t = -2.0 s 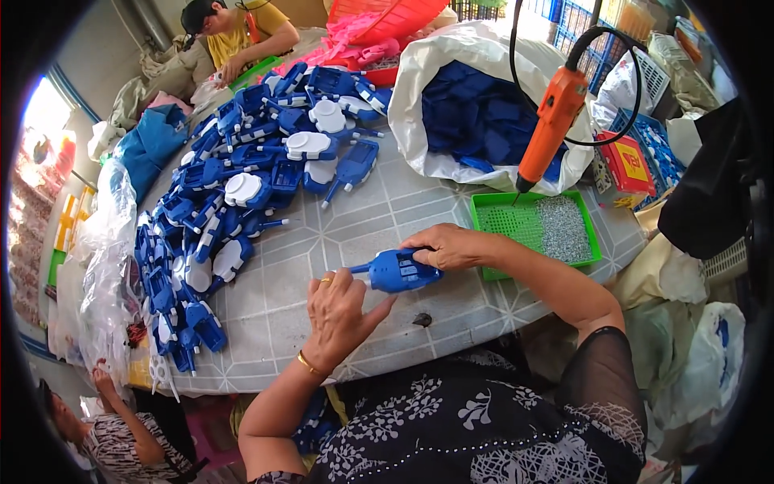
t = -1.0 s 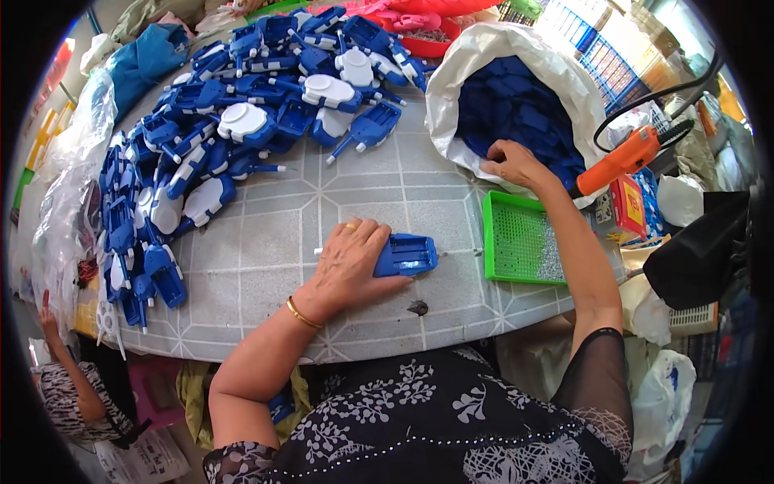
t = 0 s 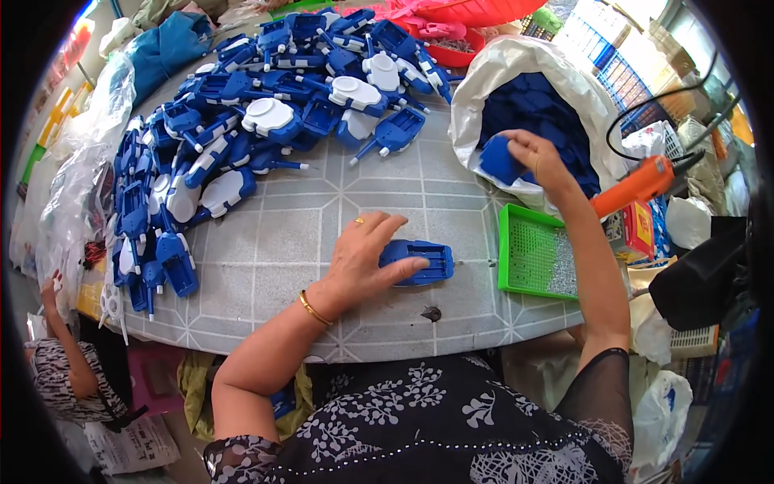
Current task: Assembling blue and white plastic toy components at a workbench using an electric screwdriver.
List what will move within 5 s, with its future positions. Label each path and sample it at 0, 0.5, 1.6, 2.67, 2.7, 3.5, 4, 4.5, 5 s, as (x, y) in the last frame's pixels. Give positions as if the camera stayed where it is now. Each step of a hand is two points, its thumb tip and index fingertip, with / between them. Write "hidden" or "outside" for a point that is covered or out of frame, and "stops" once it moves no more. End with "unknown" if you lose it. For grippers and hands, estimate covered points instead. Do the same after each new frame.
blue plastic battery cover: (501, 160) (410, 223) (436, 259) stops
orange electric screwdriver: (631, 189) (631, 189) (631, 189) (631, 189) (631, 189) (607, 176) (595, 181) (594, 179) (606, 192)
left hand: (422, 269)/(403, 221) (395, 224)/(401, 224) (419, 287)/(410, 242) (420, 289)/(417, 239) (419, 289)/(416, 240) (419, 292)/(417, 237) (420, 293)/(419, 238) (422, 295)/(419, 238) (423, 287)/(421, 240)
right hand: (506, 147)/(494, 141) (420, 248)/(408, 198) (446, 285)/(436, 250) (447, 278)/(435, 246) (446, 278)/(435, 247) (568, 172)/(578, 165) (555, 173)/(562, 176) (554, 172)/(562, 173) (565, 180)/(571, 182)

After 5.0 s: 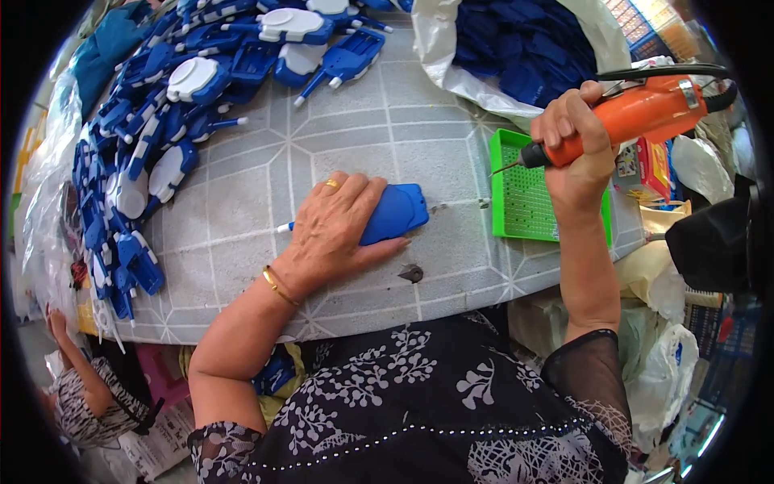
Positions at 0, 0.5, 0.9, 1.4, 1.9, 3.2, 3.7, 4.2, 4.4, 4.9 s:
blue and white plastic toy body: (352, 56) (352, 56) (352, 56) (352, 56) (352, 56) (352, 56) (386, 188) (390, 189) stops
orange electric screwdriver: (626, 119) (532, 120) (517, 127) (508, 128) (584, 128) hidden hidden hidden hidden hidden
left hand: (396, 242)/(385, 185) (396, 244)/(382, 184) (395, 242)/(380, 185) (396, 243)/(384, 188) (402, 239)/(388, 182) (386, 244)/(371, 161) (387, 226)/(381, 169) (391, 225)/(387, 167) stops
right hand: (571, 98)/(579, 101) (463, 122)/(478, 122) (449, 130)/(465, 129) (444, 139)/(465, 144) (476, 139)/(492, 118) (452, 93)/(450, 85) (499, 1)/outside (491, 40)/(502, 6) (502, 18)/outside (481, 17)/(488, 1)

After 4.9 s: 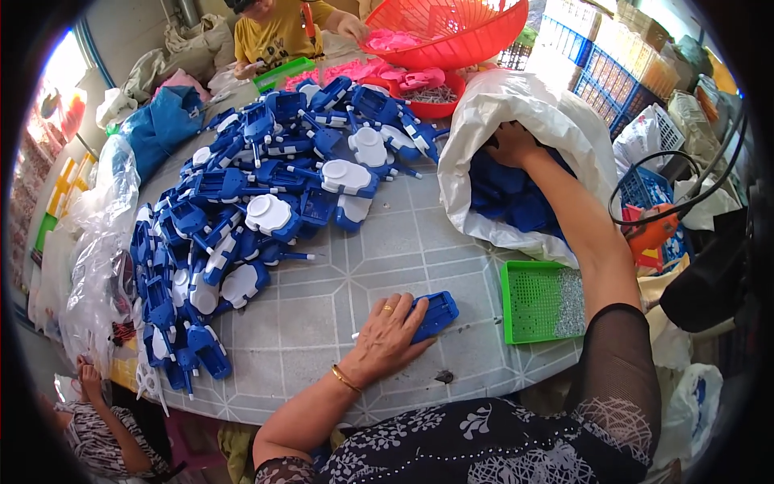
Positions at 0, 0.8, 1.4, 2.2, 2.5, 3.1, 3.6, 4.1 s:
blue and white plastic toy body: (429, 316) (432, 333) (432, 335) (449, 323) (431, 325) (409, 319) (400, 318) (400, 316)
blue plastic battery cover: hidden hidden hidden (198, 431) (352, 286) (425, 285) (418, 304) (420, 309)
left hand: (429, 341)/(426, 300) (430, 353)/(436, 315) (432, 353)/(432, 322) (450, 346)/(454, 305) (430, 345)/(427, 313) (419, 341)/(402, 292) (414, 341)/(399, 296) (412, 339)/(399, 295)
right hand: (488, 148)/(492, 129) (486, 137)/(495, 115) (494, 146)/(498, 130) (224, 420)/(200, 427) (363, 272)/(351, 258) (440, 276)/(433, 263) (431, 307)/(422, 282) (438, 327)/(422, 294)

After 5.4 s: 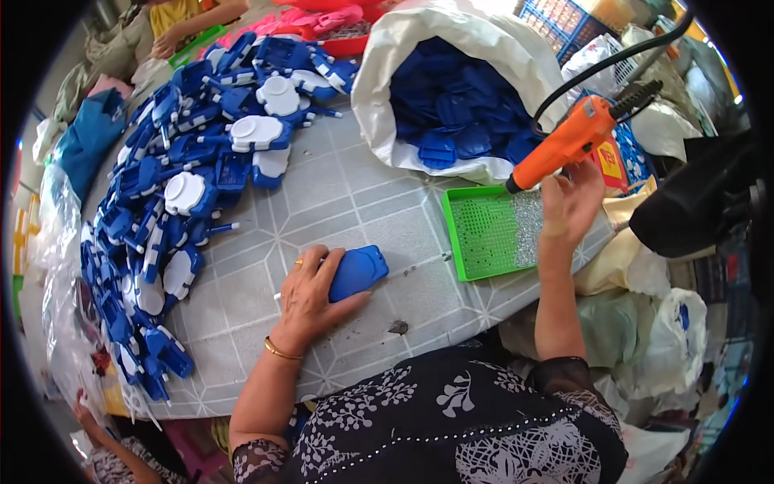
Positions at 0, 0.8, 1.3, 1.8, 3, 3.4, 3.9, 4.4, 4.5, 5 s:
blue and white plastic toy body: (350, 275) (349, 278) (349, 279) (349, 279) (347, 272) (348, 272) (350, 273) (353, 271) (353, 269) (245, 438)
blue plastic battery cover: (365, 266) (364, 270) (364, 271) (365, 271) (362, 264) (361, 264) (363, 264) (365, 264) (365, 262) (245, 424)
orange electric screwdriver: (564, 144) (552, 155) (544, 154) (547, 156) (457, 170) (449, 171) (445, 178) (431, 179) (439, 179) (532, 133)
left hand: (361, 298)/(345, 255) (362, 302)/(342, 249) (362, 302)/(343, 250) (363, 304)/(343, 249) (363, 292)/(343, 251) (365, 291)/(343, 251) (366, 291)/(345, 252) (367, 292)/(346, 250) (368, 291)/(347, 249) (261, 437)/(236, 428)
right hand: (541, 181)/(569, 160) (505, 152)/(513, 157) (498, 154)/(507, 156) (501, 155)/(510, 159) (384, 205)/(398, 185) (381, 199)/(396, 193) (372, 208)/(391, 207) (363, 216)/(385, 216) (379, 210)/(395, 201) (446, 199)/(453, 182)

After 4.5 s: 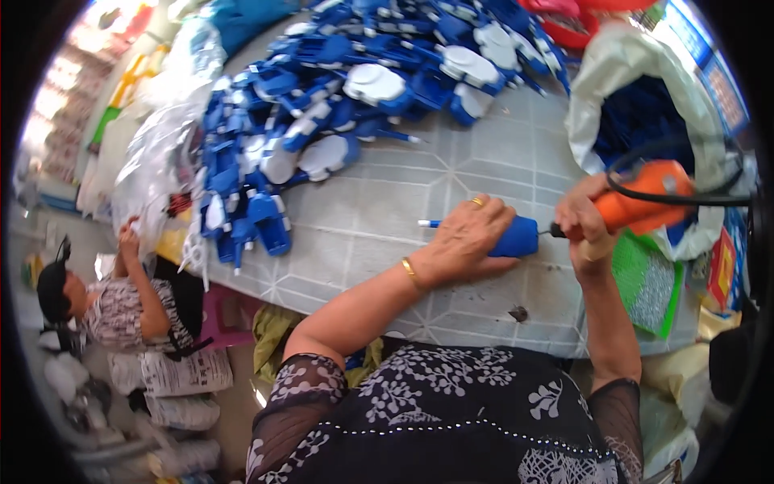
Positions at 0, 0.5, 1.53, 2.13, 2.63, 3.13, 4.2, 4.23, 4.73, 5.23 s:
blue and white plastic toy body: (508, 236) (293, 337) hidden hidden hidden hidden hidden hidden hidden hidden
blue plastic battery cover: (522, 236) (302, 325) hidden hidden hidden hidden hidden hidden hidden hidden
blue and white plastic toy body: hidden hidden (508, 166) (510, 211) (515, 216) (525, 232) (515, 228) (515, 229) (517, 233) (516, 236)
blue plastic battery cover: hidden hidden hidden hidden (601, 175) (582, 193) (548, 228) (546, 230) (541, 236) (540, 238)
orange electric screwdriver: (633, 202) (705, 210) stops
left hand: (510, 263)/(513, 215) (311, 344)/(291, 324) (105, 365)/(103, 334) (493, 280)/(499, 156) (498, 238)/(502, 171) (530, 241)/(520, 176) (505, 266)/(514, 205) (506, 265)/(515, 205) (508, 260)/(522, 210) (508, 264)/(520, 212)
right hand: (579, 198)/(591, 199) (610, 221)/(620, 209) (513, 143)/(505, 155) (524, 194)/(523, 205) (588, 184)/(598, 161) (588, 196)/(586, 177) (542, 255)/(553, 202) (540, 257)/(551, 205) (548, 264)/(545, 218) (546, 266)/(542, 226)

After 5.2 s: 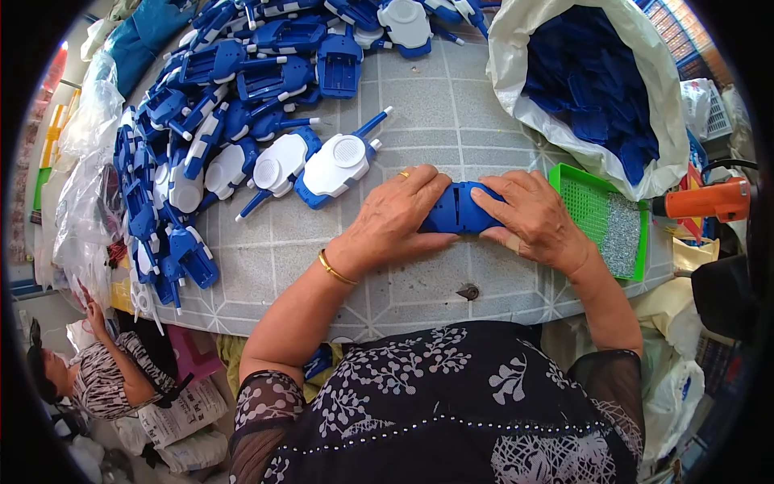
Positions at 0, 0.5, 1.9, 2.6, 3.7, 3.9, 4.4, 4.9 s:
orange electric screwdriver: (708, 201) (708, 201) (694, 194) (667, 183) (671, 195) (668, 194) (677, 200) (674, 194)
right hand: (492, 235)/(478, 194) (489, 233)/(480, 193) (655, 173)/(663, 165) (624, 158)/(635, 165) (633, 170)/(640, 176) (629, 168)/(637, 179) (637, 171)/(646, 181) (629, 177)/(635, 169)

